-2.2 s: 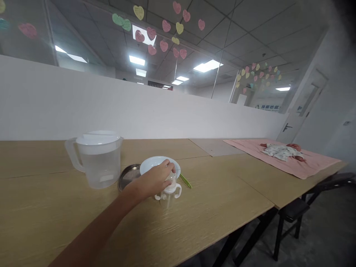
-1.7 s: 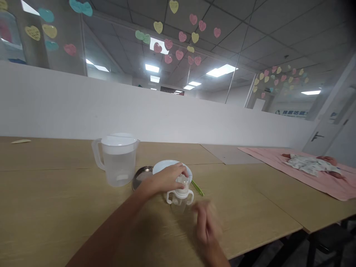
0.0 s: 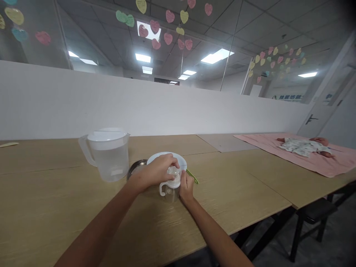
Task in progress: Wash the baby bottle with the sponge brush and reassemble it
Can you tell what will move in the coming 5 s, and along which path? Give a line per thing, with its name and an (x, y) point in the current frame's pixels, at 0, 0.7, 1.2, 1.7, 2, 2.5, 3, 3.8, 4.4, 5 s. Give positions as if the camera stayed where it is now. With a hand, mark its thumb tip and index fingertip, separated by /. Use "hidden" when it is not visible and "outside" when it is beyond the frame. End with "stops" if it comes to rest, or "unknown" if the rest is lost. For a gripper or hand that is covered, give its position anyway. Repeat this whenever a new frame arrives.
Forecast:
clear dome bottle cap: (173, 174) (176, 175) (179, 175) (178, 174) (171, 146) (164, 171) hidden hidden hidden hidden
left hand: (173, 176)/(177, 171) (169, 177)/(177, 172) (174, 179)/(178, 174) (175, 175)/(180, 170) (170, 153)/(172, 139) (164, 175)/(163, 171) (177, 174)/(177, 175) (174, 178)/(178, 174) stops

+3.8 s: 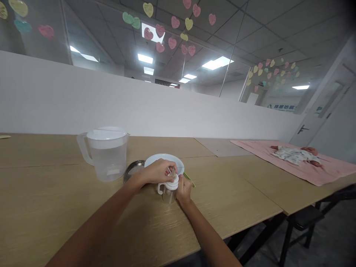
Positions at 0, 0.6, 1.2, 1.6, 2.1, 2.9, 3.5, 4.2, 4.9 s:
white screw collar ring: (172, 182) (172, 182) (173, 181) (171, 181) (172, 181) (172, 179) (172, 178) (173, 177) (173, 155)
clear silicone nipple: (172, 175) (172, 175) (174, 174) (173, 174) (172, 174) (173, 173) (173, 172) (173, 172) (169, 151)
left hand: (173, 180)/(176, 177) (172, 181)/(175, 175) (174, 182)/(177, 176) (176, 183)/(179, 167) (173, 183)/(179, 172) (177, 180)/(176, 172) (172, 181)/(175, 161) (174, 184)/(181, 161) (176, 159)/(174, 140)

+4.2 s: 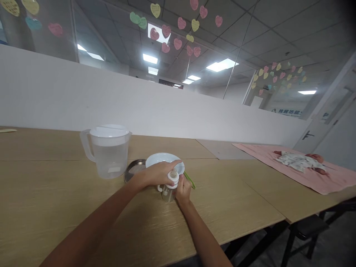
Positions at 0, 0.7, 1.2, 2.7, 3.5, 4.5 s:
white screw collar ring: (174, 177) (175, 156) (169, 147) (161, 149) (173, 159) (179, 164)
clear silicone nipple: (174, 173) (171, 151) (164, 143) (159, 146) (170, 157) (161, 168)
left hand: (175, 184)/(183, 162) (177, 159)/(176, 140) (172, 151)/(167, 134) (166, 153)/(162, 147) (176, 164)/(173, 161) (160, 169)/(161, 166)
right hand: (182, 176)/(175, 182) (182, 176)/(177, 185) (181, 176)/(175, 181) (177, 162)/(175, 162) (180, 161)/(177, 160) (176, 165)/(179, 162)

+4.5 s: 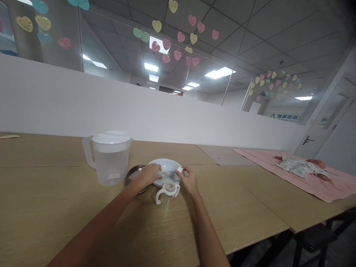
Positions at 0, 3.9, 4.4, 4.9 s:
white screw collar ring: (180, 171) (168, 179) stops
translucent lidded pitcher: (111, 158) (134, 143) (131, 142) (135, 143)
left hand: (161, 176)/(161, 172) (150, 158)/(147, 133) (149, 160)/(150, 134) (152, 160)/(155, 134)

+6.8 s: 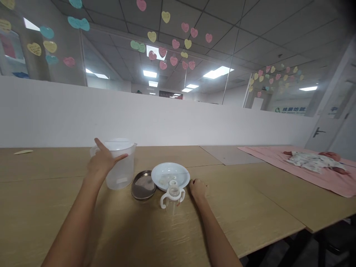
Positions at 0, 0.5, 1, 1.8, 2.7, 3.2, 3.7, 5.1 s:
clear silicone nipple: hidden hidden hidden (168, 179) (166, 166) (163, 156) (159, 153) hidden
yellow sponge brush with green handle: (190, 174) (190, 173) (190, 173) (198, 167) (195, 161) (184, 167) (179, 169) (182, 167)
left hand: (128, 153)/(98, 139) (171, 176)/(167, 183) (171, 180)/(167, 186) (169, 181)/(166, 185) (169, 166)/(169, 162) (167, 158)/(169, 159) (162, 156)/(163, 154) unknown
right hand: (193, 180)/(193, 185) (191, 182)/(192, 185) (193, 180)/(193, 183) (200, 174)/(198, 175) (197, 170)/(197, 169) (189, 174)/(186, 172) (185, 175)/(183, 172) (188, 174)/(187, 175)

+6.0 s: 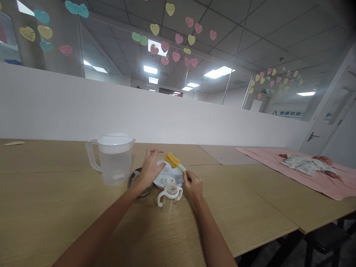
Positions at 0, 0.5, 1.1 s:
clear dome bottle cap: (161, 165) (164, 168) (169, 171)
yellow sponge brush with green handle: (179, 166) (179, 171) (178, 175)
left hand: (163, 163)/(164, 153) (159, 170)/(176, 156) (174, 159)/(172, 149)
right hand: (185, 173)/(184, 174) (186, 172)/(188, 182) (184, 174)/(187, 182)

